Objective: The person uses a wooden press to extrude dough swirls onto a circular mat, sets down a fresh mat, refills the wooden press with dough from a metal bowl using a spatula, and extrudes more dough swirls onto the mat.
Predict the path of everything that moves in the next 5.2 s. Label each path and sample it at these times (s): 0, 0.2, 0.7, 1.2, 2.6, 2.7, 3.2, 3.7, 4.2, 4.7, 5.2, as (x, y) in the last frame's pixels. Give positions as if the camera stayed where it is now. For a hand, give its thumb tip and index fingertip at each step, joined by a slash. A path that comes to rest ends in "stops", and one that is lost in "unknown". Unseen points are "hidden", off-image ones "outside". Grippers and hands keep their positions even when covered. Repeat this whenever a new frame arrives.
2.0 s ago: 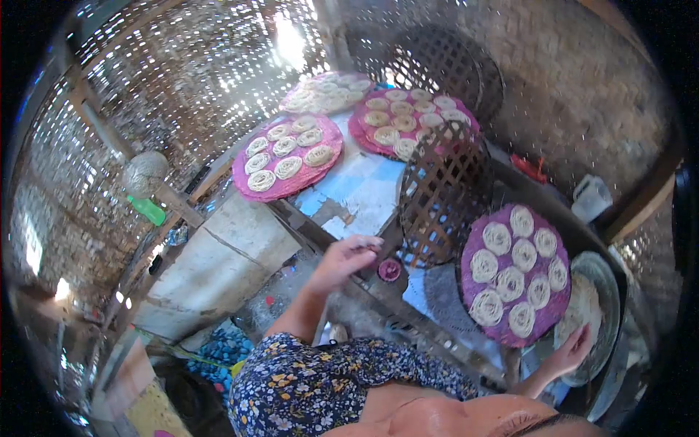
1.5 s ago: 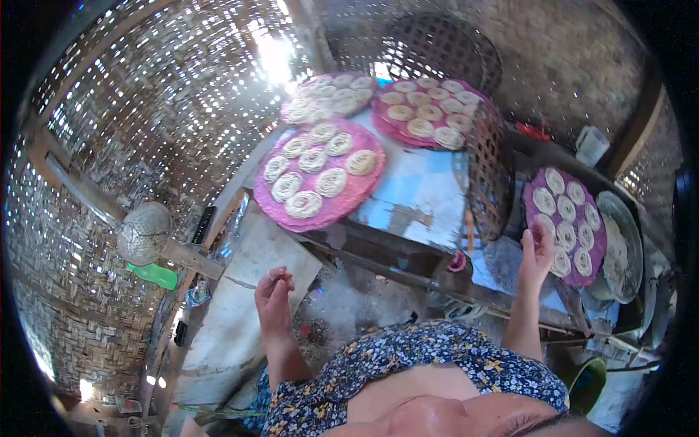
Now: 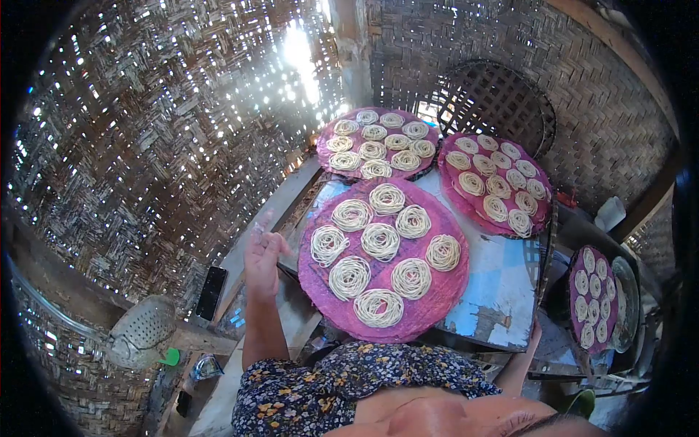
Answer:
left hand: (279, 236)/(276, 216) (289, 231)/(283, 210) (305, 234)/(304, 214) (321, 242)/(322, 222) (343, 342)/(328, 309) (318, 363)/(302, 332) (321, 426)/(318, 415) (317, 426)/(312, 417) outside outside unknown
right hand: (533, 316)/(528, 312) (537, 319)/(533, 314) (533, 317)/(527, 313) (534, 323)/(526, 322) (512, 356)/(508, 361) (477, 365)/(475, 368) (426, 317)/(433, 307) (420, 282)/(427, 270) (403, 322)/(404, 309) (409, 380)/(405, 373) (441, 424)/(439, 418)

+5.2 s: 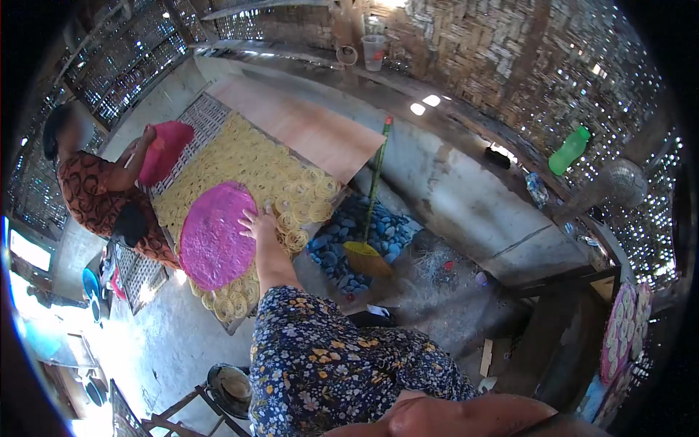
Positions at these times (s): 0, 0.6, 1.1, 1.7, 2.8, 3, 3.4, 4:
stack of pink round mats: (217, 235) (202, 223) (419, 257) (569, 338) (558, 389) (552, 385) stops
pink round mat: hidden hidden hidden hidden hidden hidden (584, 348) (558, 405)
left hand: (268, 206)/(258, 208) (214, 198)/(210, 194) (436, 195)/(438, 176) (581, 324)/(591, 309) (570, 355)/(578, 349) (559, 357)/(562, 347) (584, 345)/(586, 340) (588, 395)/(590, 391)
right hand: (488, 399)/(495, 396) (463, 406)/(471, 403) outside outside outside outside outside outside

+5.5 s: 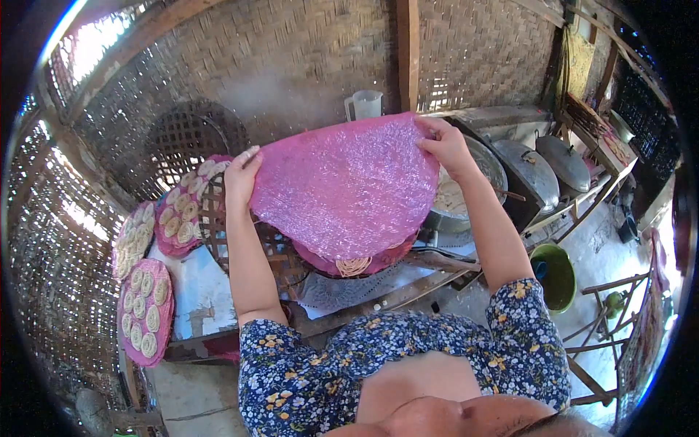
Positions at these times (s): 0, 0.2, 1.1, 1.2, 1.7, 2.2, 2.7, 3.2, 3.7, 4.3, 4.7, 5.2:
pink round mat: (344, 186) (350, 198) (357, 212) stops
wooden press half with metal barrel: (446, 256) (446, 256) (446, 256) (446, 256) (444, 253) (452, 157) (470, 155) (440, 156) (428, 155) (377, 139) (376, 155) (389, 167)
wooden press half with white plunger: (439, 263) (439, 263) (439, 263) (439, 263) (439, 263) (463, 152) (484, 130) (526, 146) (521, 124) (427, 140) (424, 167) (438, 177)
wooden-handled spatula: (512, 196) (512, 196) (512, 196) (512, 196) (512, 196) (512, 196) (512, 196) (512, 196) (512, 196) (486, 187) (490, 182) (467, 199)
left hand: (260, 159)/(257, 152) (279, 190)/(276, 182) (282, 228)/(271, 216) (282, 230)/(271, 218) (312, 215)/(302, 203) (447, 186)/(442, 161) (449, 164)/(445, 159) (435, 169)/(432, 158) (443, 167)/(440, 153) (395, 139)/(389, 124) (403, 164)/(384, 145) (419, 182)/(408, 159)
right hand: (420, 145)/(416, 125) (414, 169)/(407, 149) (429, 191)/(428, 178) (445, 221)/(444, 208) (471, 269)/(466, 253) (490, 202)/(477, 208) (484, 146)/(492, 130) (516, 120)/(514, 100) (543, 110)/(550, 105) (496, 190)/(496, 192) (486, 186)/(486, 187) (465, 202)/(472, 202)

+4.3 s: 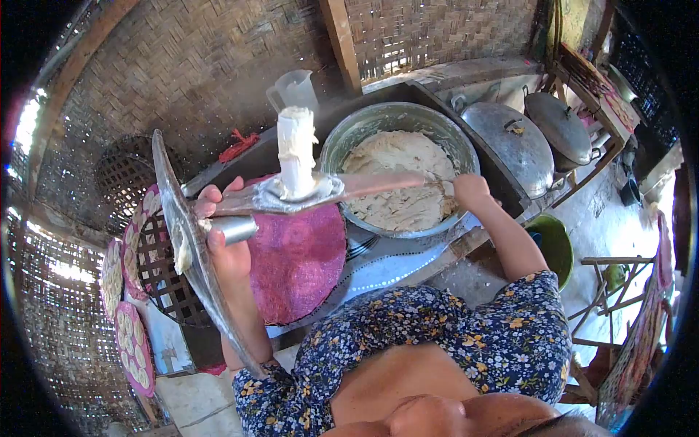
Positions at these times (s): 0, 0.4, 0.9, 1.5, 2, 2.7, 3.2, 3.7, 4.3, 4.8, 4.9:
wooden press half with metal barrel: (191, 246) (198, 267) (221, 274) (342, 190) (358, 176) (357, 176) (332, 158) (340, 164) (322, 155) (268, 150) (270, 150)
wooden press half with white plunger: (297, 188) (296, 232) (310, 251) (370, 235) (383, 219) (377, 218) (374, 208) (377, 209) (373, 210) (355, 200) (356, 199)
wooden-handled spatula: (446, 187) (453, 177) (422, 201) (439, 151) (427, 128) (422, 123) (392, 98) (393, 182) (407, 168) (396, 178) (393, 183)
left hand: (214, 238)/(211, 207) (230, 274)/(218, 232) (266, 284)/(252, 245) (352, 192)/(346, 166) (369, 179)/(361, 162) (367, 177)/(361, 160) (343, 153)/(351, 143) (337, 149)/(347, 141) (333, 150)/(336, 138) (286, 169)/(289, 150) (283, 169)/(287, 150)
right hand: (461, 190)/(462, 191) (448, 182)/(449, 181) (421, 204)/(431, 201) (461, 164)/(444, 156) (402, 165)/(389, 155) (417, 144)/(416, 134) (429, 127)/(435, 116) (416, 187)/(418, 177) (425, 179)/(428, 174) (410, 186)/(408, 178) (409, 190)/(408, 182)

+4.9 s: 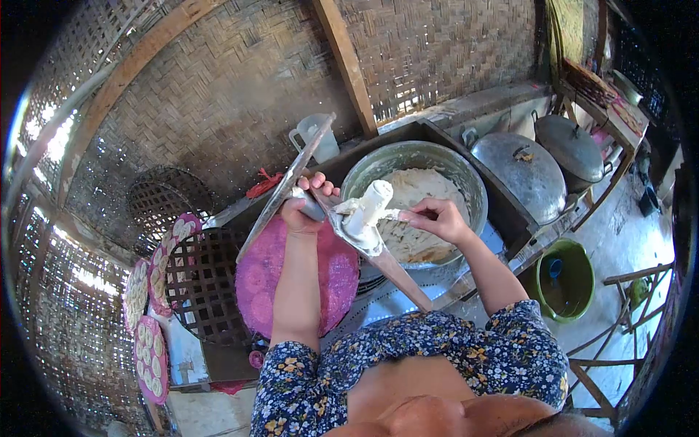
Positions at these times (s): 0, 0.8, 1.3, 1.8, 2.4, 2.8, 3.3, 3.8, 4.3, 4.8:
wooden press half with metal barrel: (289, 188) (226, 266) (264, 291) (272, 283) (293, 271) (280, 269) (258, 298) (266, 312) (278, 303) (244, 305)
wooden press half with white plunger: (362, 229) (338, 268) (276, 271) (260, 276) (319, 244) (305, 243) (302, 247) (263, 267) (282, 279) (254, 289)
wooden-handled spatula: (400, 216) hidden hidden (430, 246) stops
left hand: (300, 204)/(304, 188) (254, 276)/(253, 230) (286, 304)/(270, 276) (294, 296)/(280, 275) (308, 285)/(300, 267) (295, 283)/(286, 270) (202, 281)/(200, 221) (188, 291)/(166, 214) (199, 268)/(210, 256) (169, 285)/(177, 275)
right hand: (414, 223)/(414, 215) (392, 250)/(327, 277) (303, 317)/(264, 261) (292, 329)/(259, 282) (314, 247)/(309, 245) (394, 226)/(390, 212) (344, 306)/(323, 302) (364, 274)/(349, 313) (344, 294)/(349, 296) (338, 312)/(344, 296)

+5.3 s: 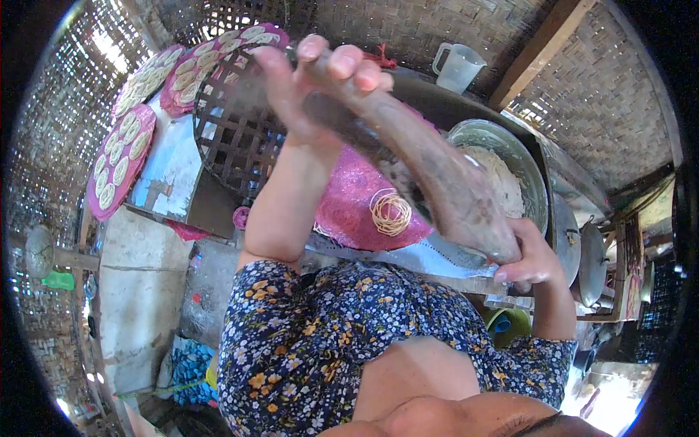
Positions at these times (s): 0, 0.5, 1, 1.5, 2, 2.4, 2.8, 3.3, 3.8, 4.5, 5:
wooden press half with metal barrel: (399, 175) (419, 193) (397, 183) (454, 147) (366, 141) (279, 198) (203, 238) (212, 234) (212, 234) (332, 194) (332, 195)
wooden press half with white plunger: (450, 186) (468, 207) (447, 206) (491, 168) (397, 145) (236, 216) (165, 257) (176, 256) (178, 256) (380, 158) (359, 173)
left hand: (259, 61)/(302, 62) (344, 69)/(416, 71) (416, 180)/(418, 180) (384, 221)/(387, 189) (393, 188)/(387, 142) (295, 172)/(295, 156) (228, 209)/(209, 186) (234, 204)/(215, 181) (240, 206)/(219, 182) (222, 111)/(287, 42) (227, 106)/(258, 103)
right hand: (499, 281)/(483, 239) (506, 300)/(489, 258) (493, 285)/(481, 236) (511, 264)/(493, 232) (454, 247)/(438, 203) (417, 187)/(418, 179) (408, 189)/(410, 186) (411, 191)/(410, 189) (427, 211)/(425, 211) (460, 230)/(403, 222) (426, 211)/(414, 233)

